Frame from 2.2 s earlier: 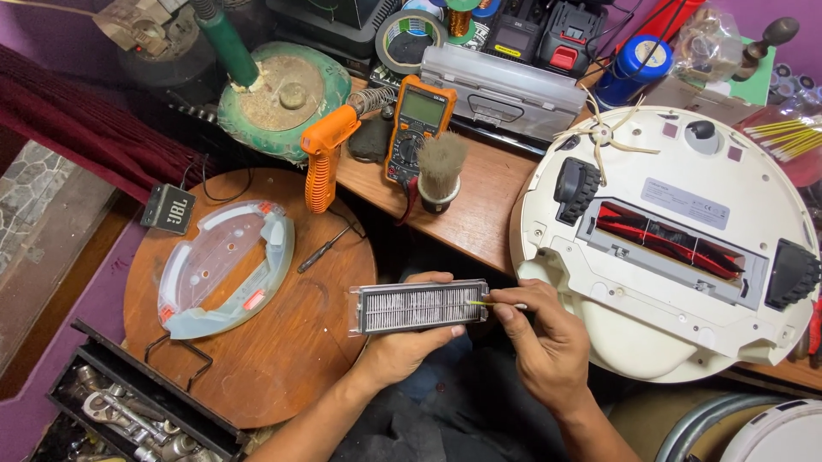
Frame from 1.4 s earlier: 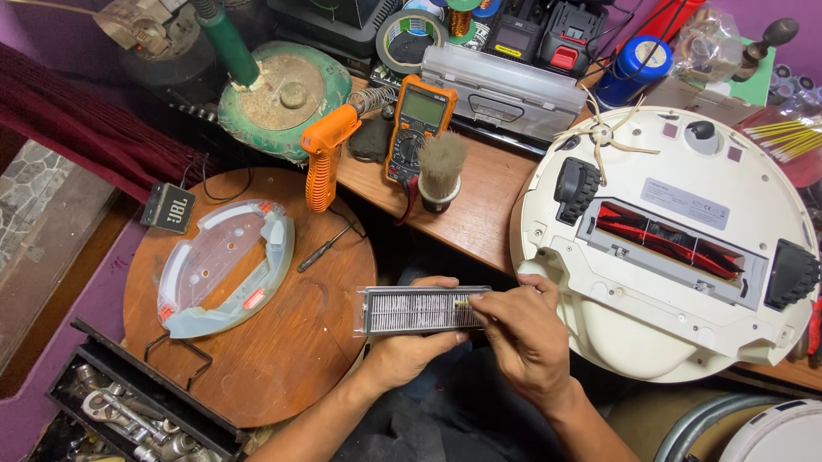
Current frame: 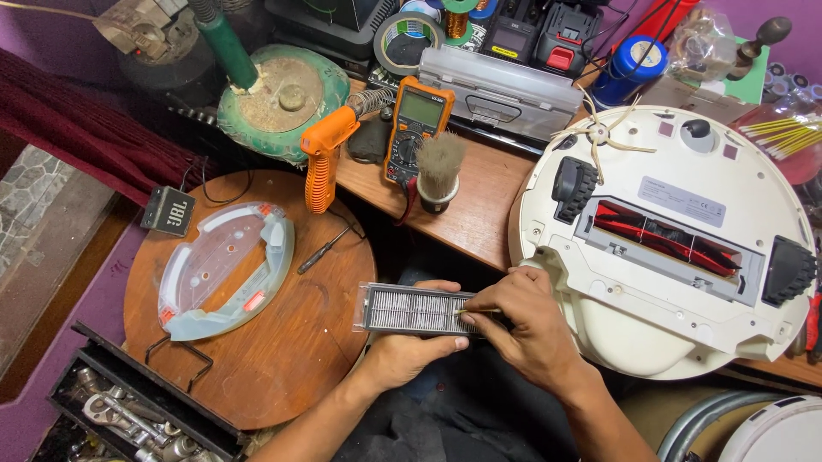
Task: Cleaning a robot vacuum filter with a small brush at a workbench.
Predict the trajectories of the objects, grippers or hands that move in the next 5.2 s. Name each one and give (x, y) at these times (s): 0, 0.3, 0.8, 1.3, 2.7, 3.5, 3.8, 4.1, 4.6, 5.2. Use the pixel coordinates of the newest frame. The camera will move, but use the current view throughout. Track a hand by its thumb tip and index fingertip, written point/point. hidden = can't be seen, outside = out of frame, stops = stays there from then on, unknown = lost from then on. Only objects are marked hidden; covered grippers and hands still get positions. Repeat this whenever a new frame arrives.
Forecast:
right hand: (464, 318)/(468, 311) (462, 315)/(469, 311) (468, 313)/(471, 308) (476, 312)/(478, 311) (463, 310)/(465, 309) (480, 305)/(477, 306) (472, 302)/(472, 301) (469, 308)/(469, 304) (464, 318)/(467, 313) (465, 311)/(467, 311)

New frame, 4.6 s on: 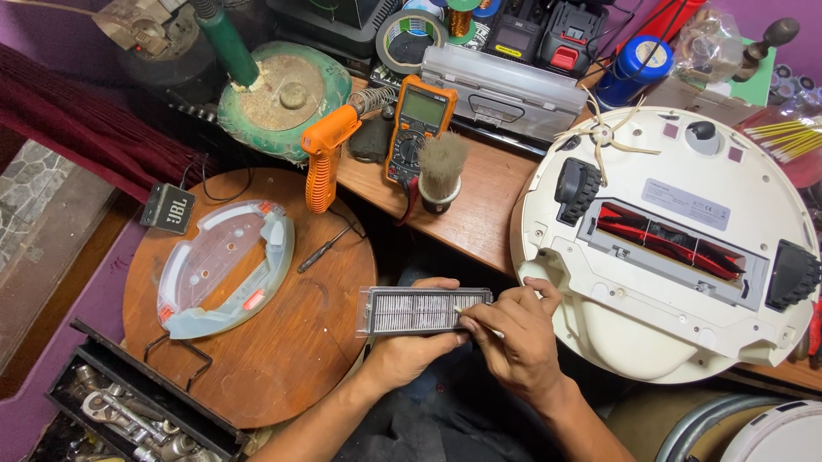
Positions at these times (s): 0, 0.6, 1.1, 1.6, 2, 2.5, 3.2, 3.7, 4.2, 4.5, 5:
thin yellow cleaning swab: (480, 323) (486, 312) (497, 312) (485, 323) (469, 338) (479, 319) (478, 327) (475, 322) (494, 311) (486, 308) (486, 313)
right hand: (465, 319)/(468, 314) (466, 312)/(468, 311) (483, 311)/(480, 312) (470, 320)/(468, 319) (467, 329)/(461, 319) (463, 321)/(462, 322) (462, 320)/(462, 310) (460, 322)/(458, 319) (482, 311)/(476, 314) (473, 307)/(466, 304) (466, 310)/(465, 304)

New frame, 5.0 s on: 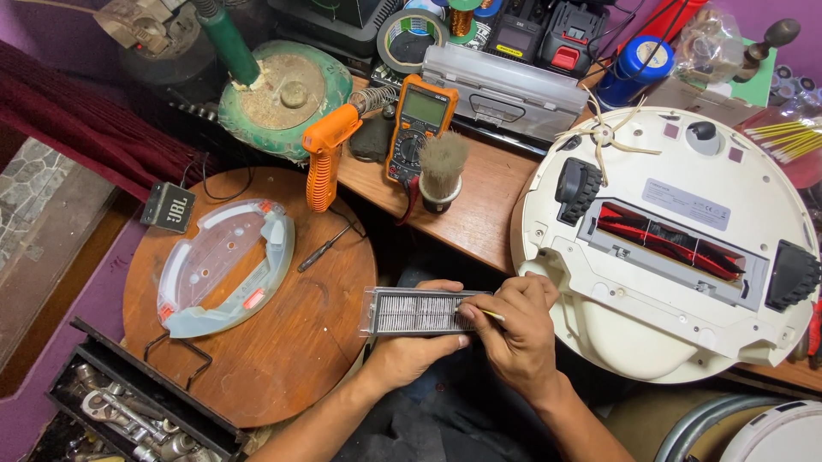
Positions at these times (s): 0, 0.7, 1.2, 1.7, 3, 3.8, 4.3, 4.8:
thin yellow cleaning swab: (485, 312) (483, 293) (471, 307) (482, 296) (484, 325) (480, 331) (481, 329) (480, 308)
right hand: (466, 309)/(464, 303) (470, 303)/(491, 269) (498, 305)/(502, 281) (502, 323)/(507, 315) (473, 328)/(466, 319) (465, 326)/(460, 322) (465, 327)/(460, 325) (468, 314)/(474, 310)

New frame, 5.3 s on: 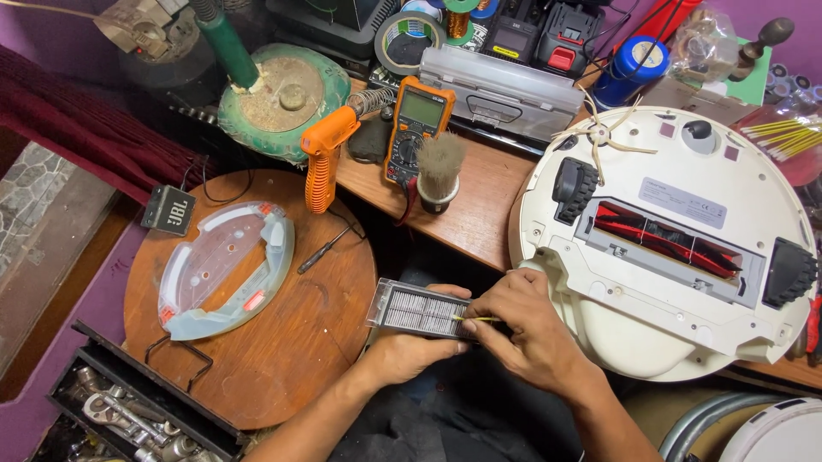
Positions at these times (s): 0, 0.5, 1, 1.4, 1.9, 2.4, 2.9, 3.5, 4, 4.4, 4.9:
thin yellow cleaning swab: (478, 318) (479, 316) (471, 320) (476, 316) (461, 322) (461, 322) (458, 319) (482, 321) (472, 326) (462, 319) (480, 325)
left hand: (465, 346)/(465, 294) (464, 347)/(467, 294) (466, 345)/(466, 295) (466, 344)/(462, 292) (464, 333)/(455, 286) (466, 327)/(454, 282) (458, 330)/(455, 284) stops

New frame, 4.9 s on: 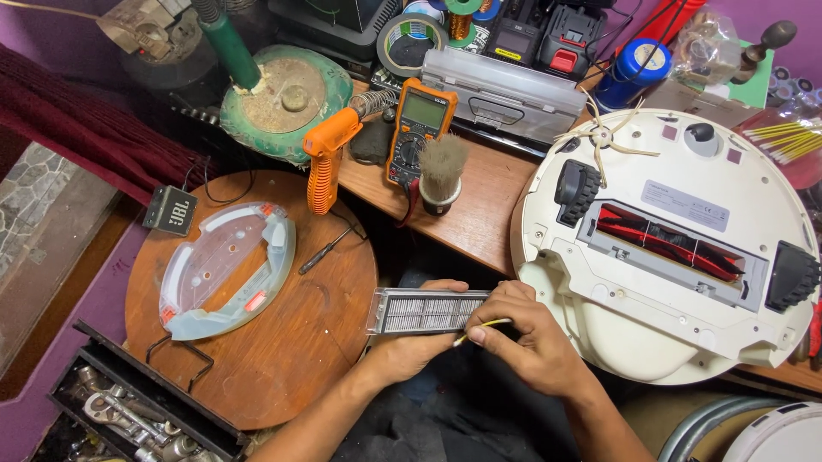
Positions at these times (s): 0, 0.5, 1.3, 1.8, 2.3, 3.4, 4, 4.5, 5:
thin yellow cleaning swab: (483, 326) (472, 327) (461, 325) (463, 322) (476, 325) (461, 322) (448, 318) (448, 313) (471, 322)
left hand: (465, 330)/(462, 287) (465, 331)/(457, 283) (470, 330)/(456, 282) (465, 334)/(464, 287) (468, 332)/(463, 286) (468, 330)/(456, 284) (458, 318)/(446, 277) (458, 319)/(443, 277) (465, 325)/(451, 279)
right hand: (472, 331)/(469, 333) (462, 327)/(461, 325) (459, 326)/(459, 321) (461, 322)/(462, 317) (468, 325)/(463, 323) (459, 325)/(462, 317) (457, 338)/(451, 314) (454, 330)/(452, 310) (465, 321)/(455, 315)

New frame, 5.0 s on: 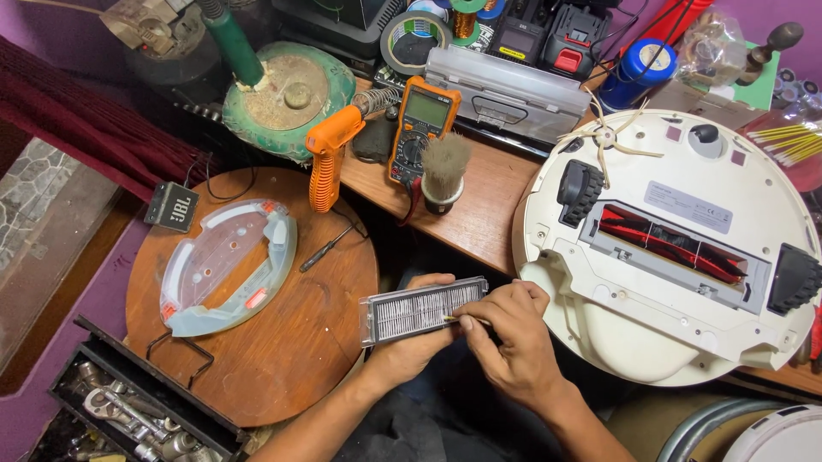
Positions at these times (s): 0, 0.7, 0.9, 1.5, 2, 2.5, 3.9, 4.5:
left hand: (465, 324)/(450, 278) (468, 330)/(450, 281) (470, 330)/(454, 283) (471, 336)/(458, 287) (471, 341)/(460, 293) (471, 335)/(454, 289) (468, 336)/(458, 291) (470, 345)/(468, 297)

